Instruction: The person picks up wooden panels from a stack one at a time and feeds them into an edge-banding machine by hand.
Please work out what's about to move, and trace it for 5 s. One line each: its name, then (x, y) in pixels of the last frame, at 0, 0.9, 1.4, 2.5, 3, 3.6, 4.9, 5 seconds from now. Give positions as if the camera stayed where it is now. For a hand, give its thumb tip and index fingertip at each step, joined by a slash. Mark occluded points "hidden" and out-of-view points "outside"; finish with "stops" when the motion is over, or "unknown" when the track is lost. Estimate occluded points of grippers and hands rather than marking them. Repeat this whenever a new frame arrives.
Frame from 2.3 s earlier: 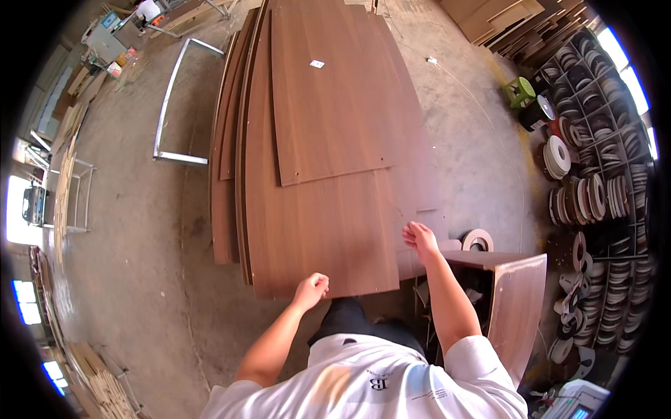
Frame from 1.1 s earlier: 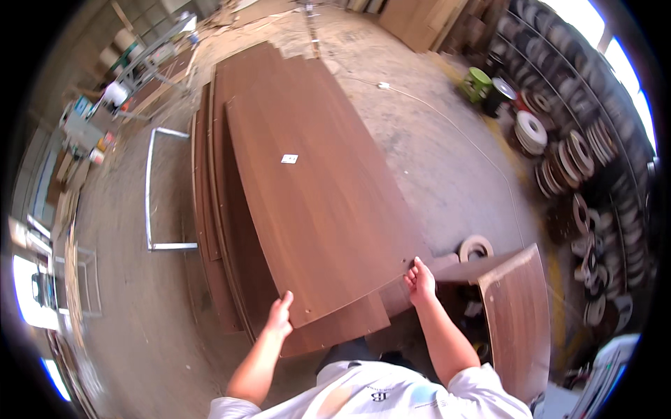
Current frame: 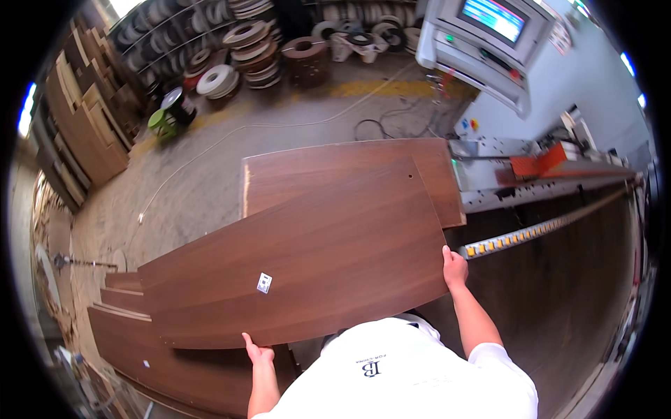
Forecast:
brown wooden panel with white sticker: (304, 260) (431, 227) (435, 222) (484, 222) (487, 222) (505, 218) (536, 203) (529, 210)
left hand: (243, 333)/(253, 326) (356, 292)/(363, 292) (335, 291)/(344, 293) (414, 289)/(419, 297) (359, 297)/(367, 303) (353, 304)/(355, 307) (384, 314)/(383, 315) (382, 325)/(381, 326)
right hand: (447, 246)/(446, 258) (493, 272)/(486, 283) (493, 266)/(485, 279) (525, 251)/(519, 262) (465, 269)/(463, 282) (424, 276)/(417, 290) (504, 252)/(492, 261) (511, 252)/(500, 262)

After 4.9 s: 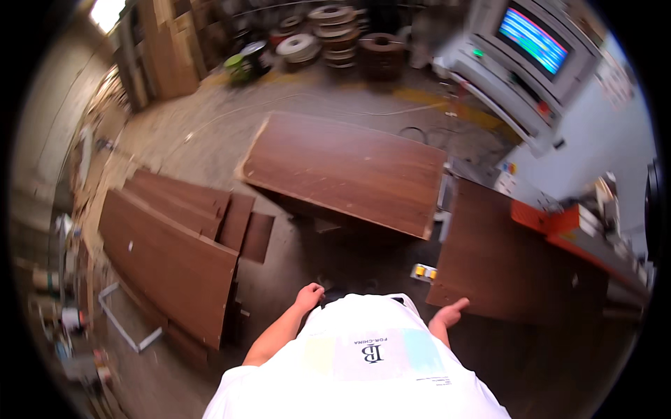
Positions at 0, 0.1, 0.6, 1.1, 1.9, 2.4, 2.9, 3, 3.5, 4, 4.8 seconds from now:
brown wooden panel with white sticker: (524, 264) (515, 270) (629, 301) stops
long brown wooden panel with white sticker: (163, 267) (163, 267) (163, 267) (163, 267) (155, 259) (170, 268) (188, 236) (197, 226) (230, 205) (262, 199) (299, 213)
left hand: (323, 288)/(324, 290) (316, 296)/(317, 298) (285, 320)/(289, 321) (226, 324)/(236, 322) (233, 333)/(245, 326) (259, 351)/(269, 341) (303, 306)/(306, 297) (320, 305)/(319, 299) (263, 293)/(268, 293) (199, 247)/(210, 243) (205, 253)/(217, 254)
right hand: (467, 299)/(455, 304) (478, 305)/(465, 312) (470, 272)/(468, 280) (357, 266)/(362, 274) (294, 270)/(301, 275) (280, 306)/(292, 306) (274, 252)/(274, 253) (288, 228)/(290, 230) (408, 194)/(406, 200) (441, 249)/(441, 258) (451, 307)/(446, 316)

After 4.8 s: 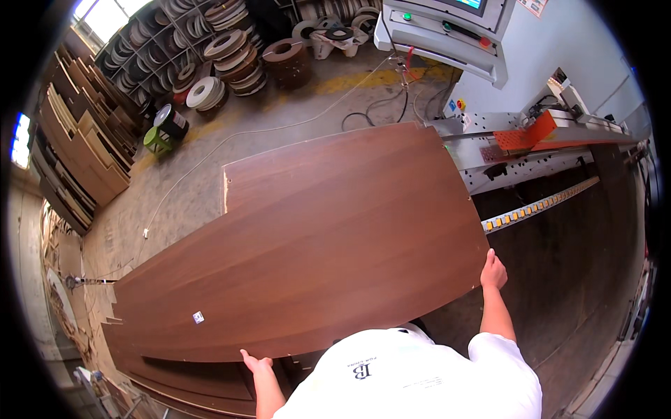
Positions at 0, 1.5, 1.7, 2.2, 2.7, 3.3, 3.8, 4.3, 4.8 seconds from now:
long brown wooden panel with white sticker: (309, 257) (363, 227) (363, 228) (394, 221) (416, 219) (400, 241) (346, 260) (341, 261) (379, 248)
left hand: (239, 348)/(250, 341) (291, 322)/(304, 315) (292, 325)/(305, 316) (327, 321)/(337, 312) (378, 305)/(388, 295) (412, 299)/(418, 302) (331, 314)/(339, 319) (295, 327)/(297, 327) (394, 280)/(374, 260)
right hand: (492, 250)/(490, 258) (475, 272)/(461, 284) (478, 271)/(465, 283) (504, 259)/(492, 271) (526, 245)/(513, 254) (542, 235)/(528, 240) (476, 260)/(464, 266) (431, 277)/(417, 282) (470, 266)/(458, 270)

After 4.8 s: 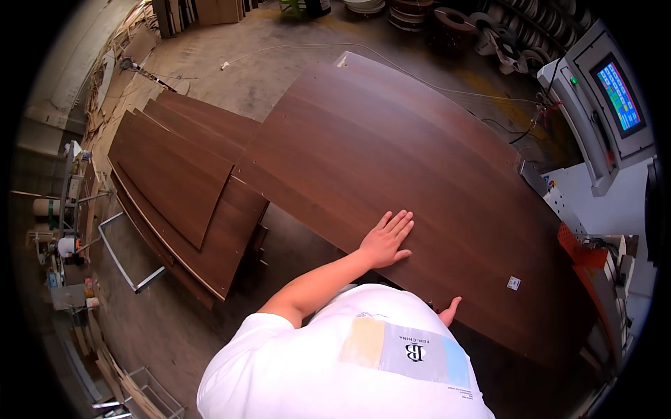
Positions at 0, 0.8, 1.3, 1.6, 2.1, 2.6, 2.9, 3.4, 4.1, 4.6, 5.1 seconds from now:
long brown wooden panel with white sticker: (430, 209) (425, 228) (485, 244) (518, 274) (543, 293) (554, 317) (555, 320) (551, 309) (610, 364) stops
left hand: (412, 247)/(413, 218) (311, 181)/(297, 169) (311, 267)/(310, 267) (313, 247)/(310, 247) (369, 242)/(367, 241) (367, 268)/(365, 266) (362, 269)/(359, 267) (352, 278)/(349, 274) (290, 263)/(294, 264) (245, 254)/(250, 254) (273, 302)/(278, 303)
right hand: (465, 299)/(452, 294) (423, 280)/(409, 282) (404, 264)/(387, 264) (426, 276)/(403, 270) (452, 296)/(434, 293) (478, 312)/(462, 309) (492, 321)/(478, 318) (505, 343)/(493, 334) (409, 278)/(404, 281) (329, 212)/(332, 218) (250, 159)/(253, 164)

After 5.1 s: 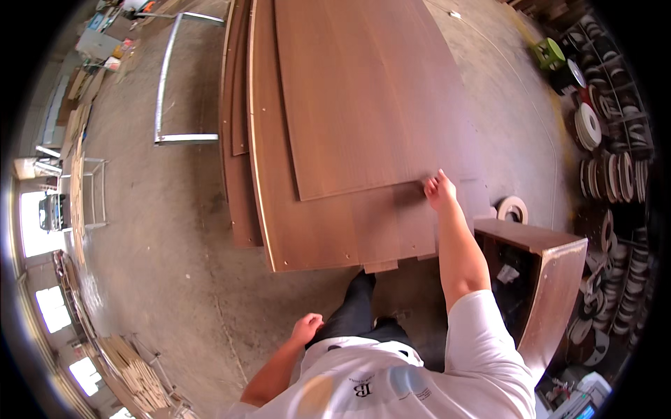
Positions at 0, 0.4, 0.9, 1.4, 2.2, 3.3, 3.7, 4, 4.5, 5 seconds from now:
plain brown wooden panel: (351, 79) (337, 69) (367, 115) (513, 258) (525, 293) (508, 371) (502, 380) (505, 371) stops
left hand: (317, 319)/(318, 320) (313, 306)/(316, 306) (286, 252)/(286, 248) (424, 339)/(431, 328) (424, 202)/(424, 204) (470, 305)/(469, 306) (468, 335)/(463, 336) (464, 329)/(454, 328) (469, 309)/(461, 312) (469, 317)/(461, 319)
right hand: (434, 171)/(432, 180) (433, 169)/(428, 182) (446, 251)/(438, 263) (534, 308)/(527, 300) (509, 387)/(499, 389) outside outside/(435, 416) (443, 409)/(435, 400) (447, 399)/(444, 388) (446, 404)/(441, 393)

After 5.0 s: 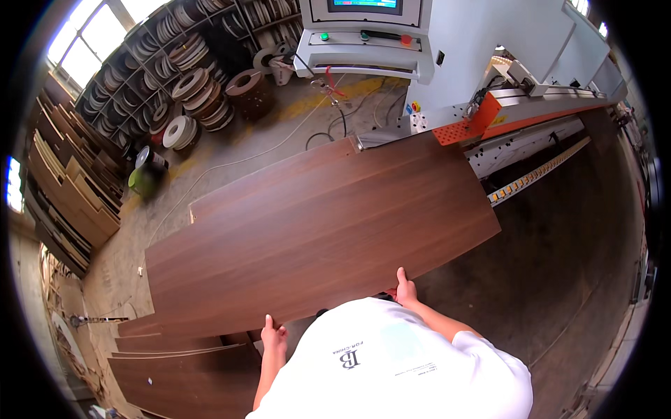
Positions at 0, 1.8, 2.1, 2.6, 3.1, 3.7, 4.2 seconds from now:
plain brown wooden panel: (327, 233) (379, 216) (387, 219) (403, 214) (429, 205) (459, 195) (484, 184)
left hand: (268, 315)/(274, 319) (297, 305)/(306, 311) (263, 313)/(272, 320) (282, 309)/(289, 317) (318, 301)/(324, 302) (362, 285)/(366, 292) (386, 315)/(381, 314)
right hand: (401, 267)/(389, 279) (445, 243)/(431, 256) (418, 256)/(406, 269) (385, 271)/(373, 281) (414, 262)/(404, 278) (453, 244)/(441, 259) (467, 280)/(465, 285)

